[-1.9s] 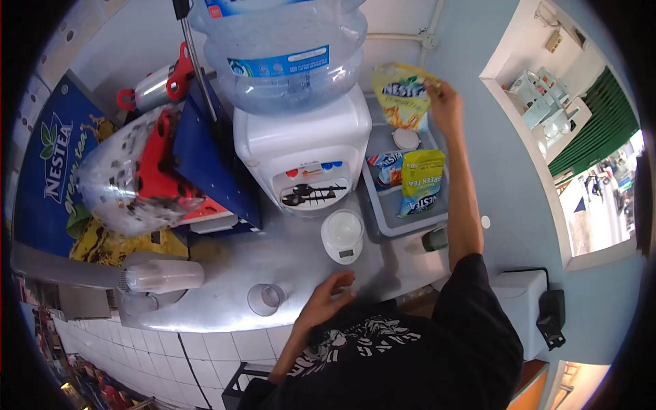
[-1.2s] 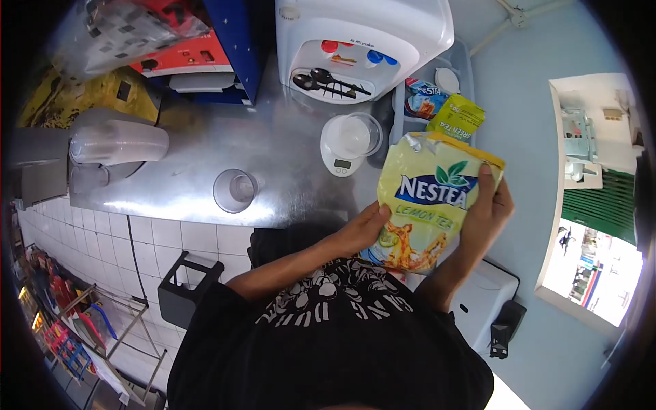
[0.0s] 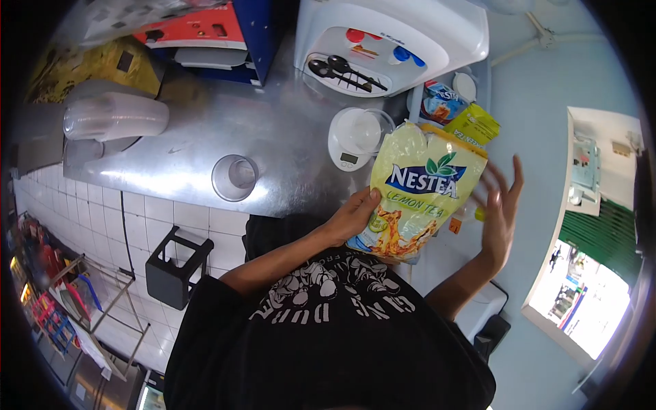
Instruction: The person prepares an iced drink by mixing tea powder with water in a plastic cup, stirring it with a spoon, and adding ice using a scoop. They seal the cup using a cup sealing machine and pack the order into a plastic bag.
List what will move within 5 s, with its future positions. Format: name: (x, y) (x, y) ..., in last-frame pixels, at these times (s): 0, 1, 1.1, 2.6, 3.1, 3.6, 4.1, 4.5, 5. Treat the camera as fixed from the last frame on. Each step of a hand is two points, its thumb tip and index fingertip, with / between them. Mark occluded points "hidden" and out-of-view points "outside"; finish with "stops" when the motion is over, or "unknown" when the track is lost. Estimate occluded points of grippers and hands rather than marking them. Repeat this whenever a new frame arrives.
yellow Nestea lemon tea pouch: (420, 192) (436, 185) (438, 187) (424, 279) (415, 277) (437, 256) (419, 244) (351, 233) (304, 209)
left hand: (380, 192)/(395, 195) (408, 239)/(404, 198) (406, 251)/(408, 202) (401, 254)/(406, 237) (394, 251)/(397, 238) (387, 276)/(403, 214) (287, 197)/(359, 222) (270, 189)/(335, 183) (264, 180)/(318, 174)
right hand: (487, 187)/(499, 159) (411, 239)/(436, 213) (412, 237)/(435, 212) (434, 269)/(458, 232) (445, 337)/(522, 332) (429, 304)/(441, 308) (416, 298)/(425, 310) (354, 301)/(366, 316) (437, 139)/(436, 127)

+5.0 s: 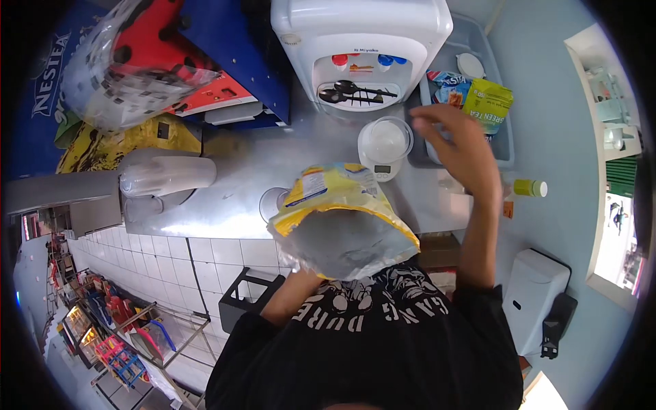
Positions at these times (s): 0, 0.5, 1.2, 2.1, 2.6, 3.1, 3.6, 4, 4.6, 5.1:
yellow Nestea lemon tea pouch: (340, 220) (352, 203) (407, 212) (490, 211) (456, 271) (444, 232) (436, 200) (417, 202) (413, 189) (400, 178)
left hand: (300, 202)/(347, 188) (293, 191)/(327, 173) (318, 199)/(353, 171) (353, 314)/(341, 207) (429, 278)/(443, 224) (422, 274)/(427, 221) (420, 227)/(421, 202) (410, 229)/(412, 200) (403, 223)/(405, 204) (397, 224)/(397, 215)
right hand: (422, 123)/(423, 113) (386, 94)/(385, 85) (390, 279)/(478, 189) (546, 248)/(556, 213) (481, 295)/(498, 307) (467, 233)/(478, 229) (456, 160)/(463, 167) (415, 185)/(426, 178) (414, 170)/(427, 155) (414, 167)/(419, 139)

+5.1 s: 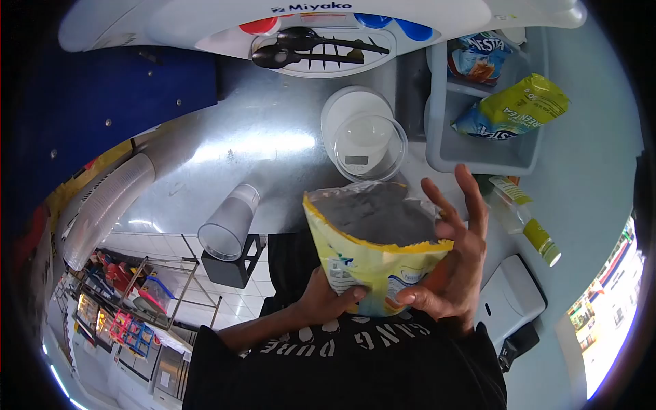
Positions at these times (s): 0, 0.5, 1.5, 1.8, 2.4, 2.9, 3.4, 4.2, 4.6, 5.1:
yellow Nestea lemon tea pouch: (375, 246) (375, 243) (389, 327) (430, 357) (417, 320) (419, 299) (415, 279) (447, 233) (447, 231) (456, 231)
left hand: (364, 288)/(367, 265) (364, 288)/(361, 268) (318, 296)/(362, 256) (390, 278)/(443, 269) (372, 335)/(372, 265) (365, 321)/(372, 267) (339, 313)/(379, 258) (418, 266)/(417, 218) (418, 263)/(413, 208) (417, 262)/(423, 214)
right hand: (392, 291)/(417, 229) (378, 295)/(416, 227) (385, 306)/(425, 243) (450, 300)/(506, 261) (467, 292)/(505, 273) (453, 280)/(483, 263) (445, 267)/(465, 249) (446, 272)/(471, 251) (451, 265)/(475, 250) (463, 270)/(476, 262)

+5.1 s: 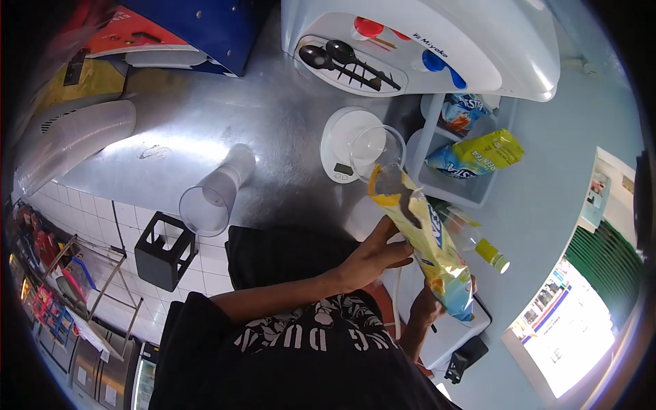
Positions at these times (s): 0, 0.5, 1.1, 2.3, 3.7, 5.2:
yellow Nestea lemon tea pouch: (426, 238) (427, 231) (428, 231) (420, 238) (426, 248) (490, 312)
left hand: (408, 249)/(409, 216) (402, 231)/(396, 194) (407, 231)/(394, 188) (405, 242)/(395, 195) (402, 242)/(398, 201) (435, 310)/(456, 271)
right hand: (423, 279)/(435, 272) (426, 278)/(436, 272) (446, 272)/(471, 255) (414, 263)/(434, 249) (428, 274)/(454, 259) unknown

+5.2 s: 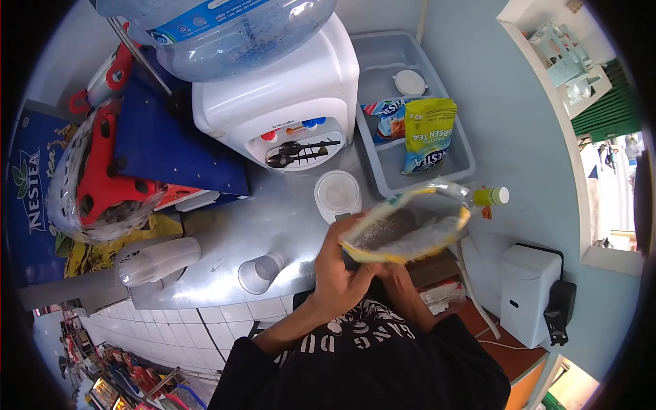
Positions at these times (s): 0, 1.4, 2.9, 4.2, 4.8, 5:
yellow Nestea lemon tea pouch: (405, 228) (385, 54) (381, 58) stops
clear plastic cup: (337, 193) (340, 192) (275, 174) (278, 153) stops
black spoon: (305, 147) (305, 147) (304, 133) (291, 140) stops
left hand: (379, 257)/(360, 219) (355, 206)/(324, 179) (297, 177)/(261, 173) (300, 154)/(264, 146) stops

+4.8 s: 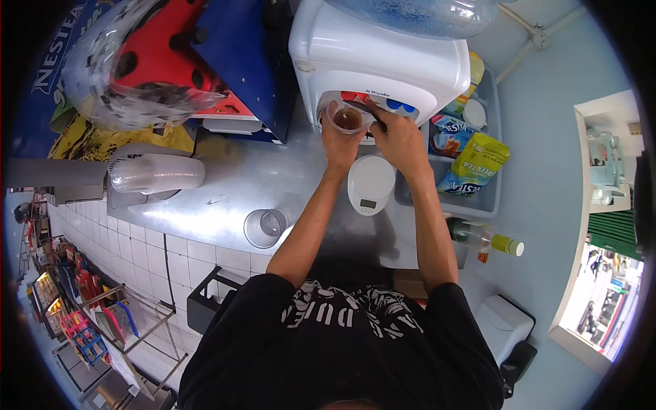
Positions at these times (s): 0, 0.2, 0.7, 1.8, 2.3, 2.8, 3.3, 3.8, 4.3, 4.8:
clear plastic cup: (347, 118) (348, 117) (346, 117) (352, 189) (351, 189) (352, 189) (356, 185) (362, 186) (364, 179) (369, 154)
black spoon: (371, 114) (372, 114) (380, 117) (350, 192) (351, 200) (354, 192) (353, 188) (357, 193) (361, 191) (372, 154)
left hand: (368, 129)/(335, 104) (363, 127)/(334, 104) (366, 128)/(333, 104) (368, 203)/(342, 171) (370, 204)/(341, 171) (372, 204)/(342, 170) (373, 204)/(345, 168) (377, 207)/(350, 169) (379, 199)/(352, 158) (386, 173)/(359, 136)
right hand: (377, 125)/(368, 102) (377, 125)/(369, 102) (383, 128)/(376, 99) (361, 194)/(362, 186) (361, 207)/(358, 198) (365, 199)/(363, 190) (365, 195)/(363, 187) (365, 196)/(363, 189) (367, 194)/(364, 186) (383, 161)/(383, 150)

